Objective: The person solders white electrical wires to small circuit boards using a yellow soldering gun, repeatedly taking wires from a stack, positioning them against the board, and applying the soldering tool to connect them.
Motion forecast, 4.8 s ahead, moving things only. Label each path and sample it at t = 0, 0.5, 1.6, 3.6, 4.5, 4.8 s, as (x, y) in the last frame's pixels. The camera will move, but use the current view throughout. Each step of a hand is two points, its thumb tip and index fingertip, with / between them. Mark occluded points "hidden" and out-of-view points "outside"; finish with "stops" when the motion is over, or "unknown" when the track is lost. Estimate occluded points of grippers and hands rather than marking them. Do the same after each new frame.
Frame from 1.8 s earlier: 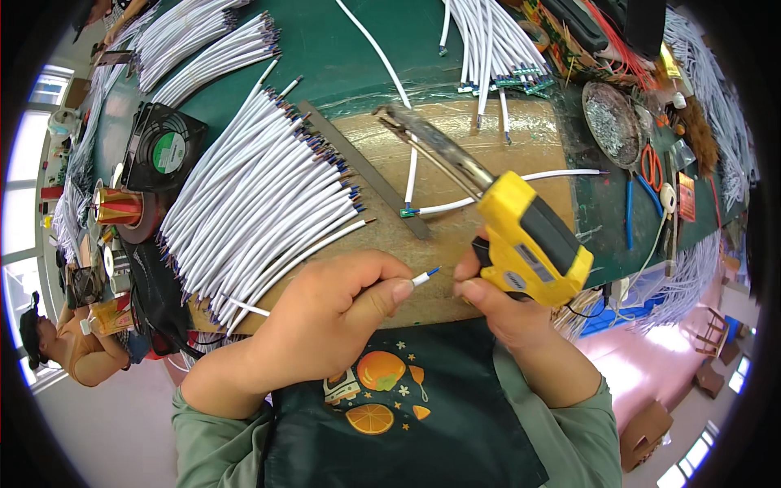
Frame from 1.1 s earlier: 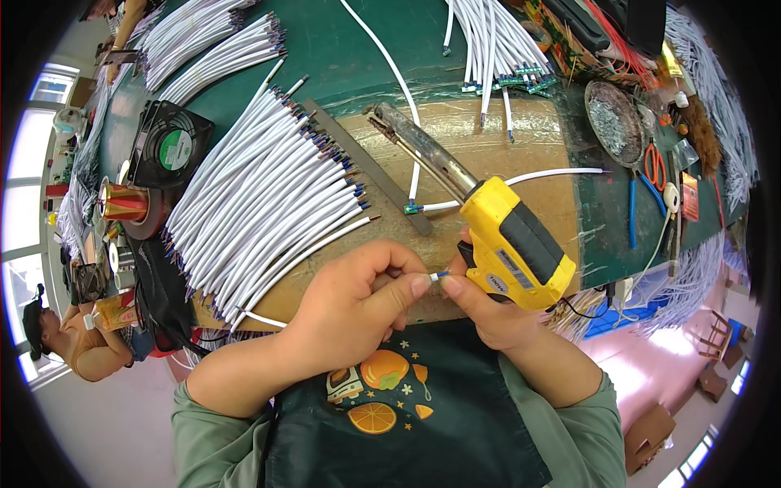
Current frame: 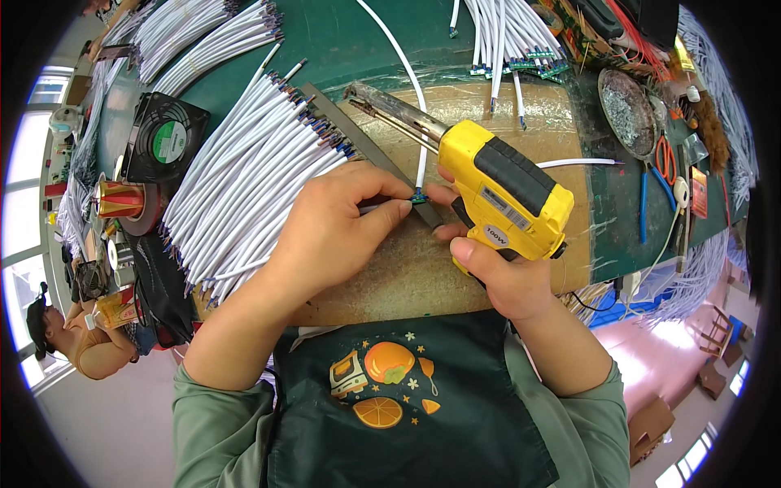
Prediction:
yellow soldering gun: (478, 168) (518, 180) (542, 283) (549, 274) (599, 213) (620, 227)
short white wire: (364, 209) (334, 226) (310, 237) hidden (357, 243) (360, 253)
branched white wire with circuit board: (422, 165) (422, 165) (422, 165) (422, 165) (454, 171) (466, 179)
right hand: (457, 251)/(466, 170) (483, 258)/(488, 181) (525, 342)/(514, 287) (539, 333)/(519, 282) (576, 285)/(551, 203) (589, 298)/(562, 210)

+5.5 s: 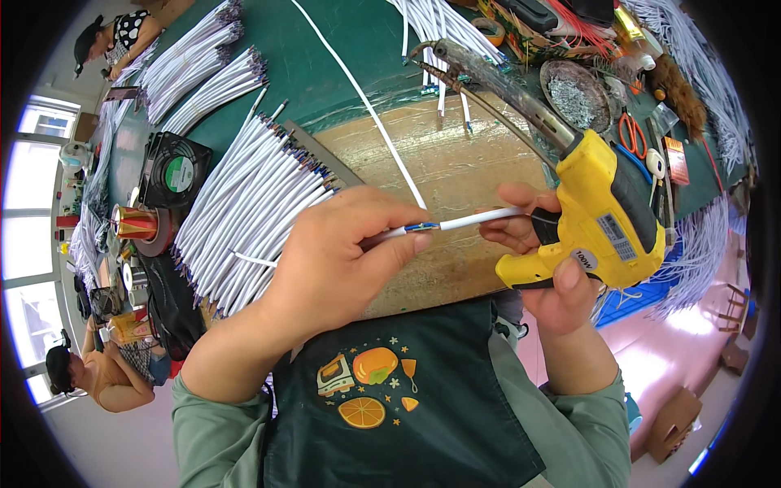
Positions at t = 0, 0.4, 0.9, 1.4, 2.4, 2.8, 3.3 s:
yellow soldering gun: (587, 181) (474, 134) (472, 194) (497, 170) (524, 265) stops
short white wire: (336, 253) (333, 263) (309, 252) (305, 252) (299, 256) stops
branched white wire with circuit board: (411, 183) (417, 245) (416, 254) (425, 257) (439, 249) stops
left hand: (409, 243)/(417, 220) (399, 215)/(393, 228) (384, 218)/(371, 214) (387, 223)/(374, 218) stops
right hand: (571, 266)/(533, 182) (470, 186)/(467, 143) (470, 262)/(451, 203) (489, 251)/(478, 174) (520, 327)/(503, 276) (517, 324)/(504, 282) (518, 322)/(506, 288)

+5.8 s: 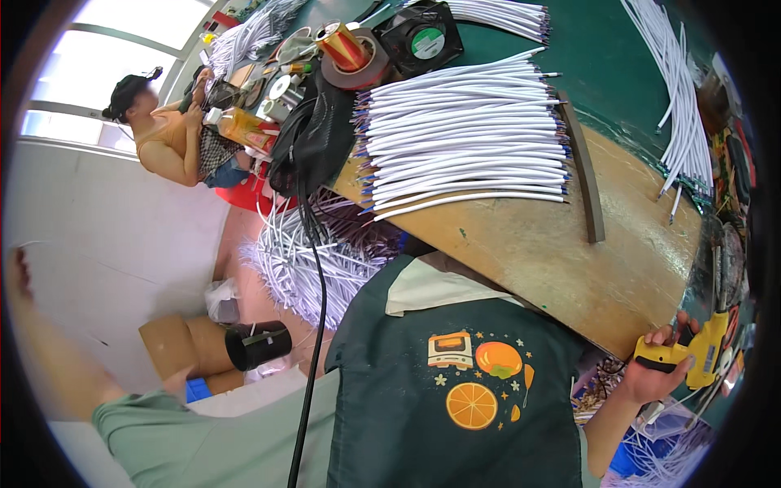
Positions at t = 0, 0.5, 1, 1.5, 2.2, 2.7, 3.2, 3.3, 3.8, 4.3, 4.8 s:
yellow soldering gun: (708, 342) (703, 346) (700, 346) (696, 342) (674, 201) (641, 175) (670, 171) (672, 176) (662, 178) (677, 271) (679, 261)
long white wire with circuit board: (668, 107) (668, 107) (668, 107) (673, 90) (639, 239) (678, 156) (637, 192) (640, 192) (640, 191) (670, 169) (670, 164)
right hand: (688, 361)/(691, 318) (681, 371)/(684, 325) (677, 369)/(682, 327) (672, 367)/(677, 326) (654, 245)/(653, 203) (622, 217)/(623, 196) (652, 203)/(650, 181) (654, 206)/(650, 186) (649, 214)/(642, 194) (663, 307)/(655, 267) (664, 299)/(654, 259)

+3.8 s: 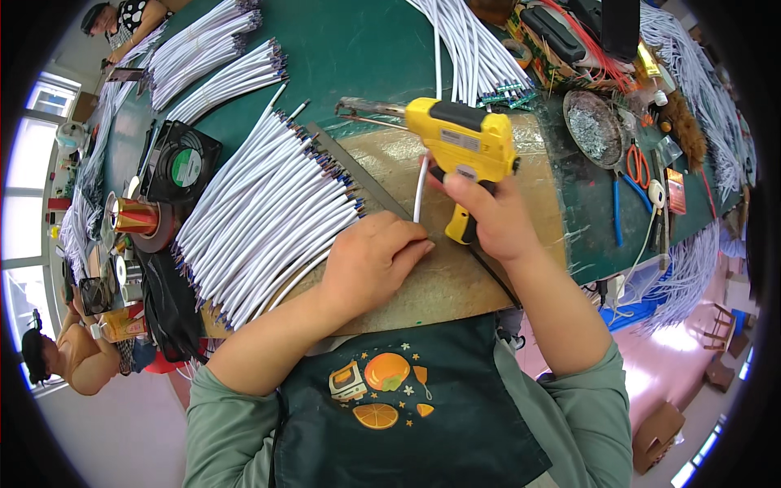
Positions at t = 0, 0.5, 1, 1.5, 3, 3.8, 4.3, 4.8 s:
yellow soldering gun: (447, 132) (521, 201) (516, 192) (526, 190) (466, 229) (475, 219) (497, 233) (526, 304)
long white wire with circuit board: (423, 171) (440, 126) (430, 146) stops
short white wire: hidden hidden hidden hidden (389, 275) (372, 248) (376, 245) (381, 244)
left hand: (426, 249)/(420, 236) (417, 252)/(413, 237) (395, 260)/(398, 255) (370, 232)/(372, 218) (418, 279)/(412, 273) (401, 246)/(398, 236) stops
right hand: (449, 180)/(437, 160) (523, 251)/(496, 212) (518, 244)/(491, 205) (524, 243)/(500, 200) (438, 290)/(443, 263) (448, 280)/(455, 220) (463, 295)/(467, 241) (505, 357)/(503, 311)

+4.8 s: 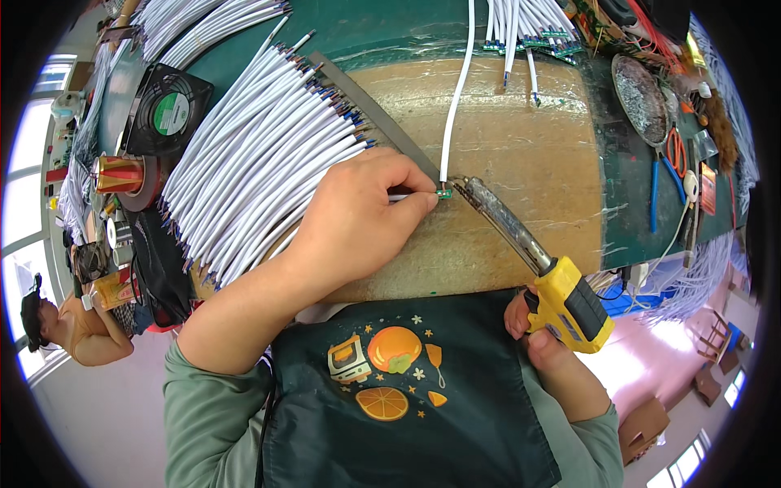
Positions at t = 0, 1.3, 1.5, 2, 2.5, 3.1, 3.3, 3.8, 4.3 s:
yellow soldering gun: (556, 284) (553, 280) (560, 283) (555, 277) (554, 278) (600, 230) (563, 166) (527, 191) (492, 142)
long white wire with circuit board: (460, 88) (460, 88) (460, 88) (460, 88) (460, 88) (466, 82) (506, 145) (519, 125) (466, 215)
short white wire: (395, 198) (401, 194) (401, 194) (400, 194) (399, 195) (410, 204) (428, 266) (304, 227) (300, 228)
left hand: (425, 200)/(421, 191) (426, 198)/(417, 190) (426, 198)/(417, 190) (425, 198)/(416, 190) (423, 198)/(415, 190) (431, 217)/(425, 205) (460, 273)/(457, 256) (422, 193)/(417, 195) (425, 195)/(420, 196)
right hand: (527, 343)/(530, 288) (536, 332)/(523, 293) (544, 336)/(527, 281) (543, 332)/(525, 279) (543, 331)/(524, 282) (549, 288)/(550, 220) (518, 239)/(527, 168) (501, 258)/(505, 209) (478, 229)/(477, 145)

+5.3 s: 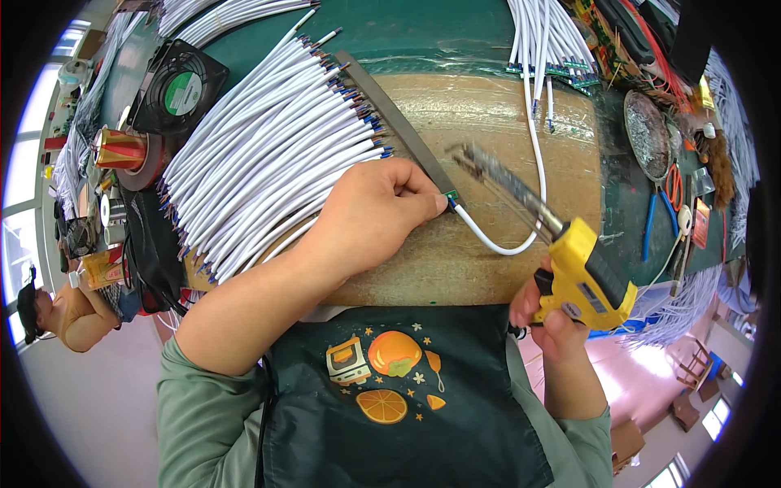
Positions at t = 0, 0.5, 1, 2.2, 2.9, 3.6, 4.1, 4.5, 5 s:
yellow soldering gun: (574, 254) (564, 276) (563, 272) (611, 211) (461, 39) (652, 207) (621, 208) stops
long white wire with circuit board: (542, 177) (543, 178) (543, 178) (558, 161) (335, 31) (419, 53) (420, 57) (425, 62) (425, 62)
short white wire: (307, 227) (308, 227) (308, 226) (287, 252) (446, 221) (532, 133) (532, 133) (538, 134) (538, 134)
left hand: (439, 203)/(431, 204) (439, 203)/(435, 205) (441, 203)/(435, 203) (421, 259)/(410, 248) (443, 249)/(448, 202) (422, 198)/(419, 184) (434, 205)/(433, 184) (339, 162)/(329, 144) (348, 185)/(349, 171)
right hand: (549, 320)/(537, 254) (558, 330)/(536, 285) (556, 327)/(535, 295) (606, 263)/(568, 205) (482, 92)/(431, 66) (645, 258)/(615, 203) (610, 261)/(582, 209) (610, 257)/(584, 209) (590, 262)/(580, 210)

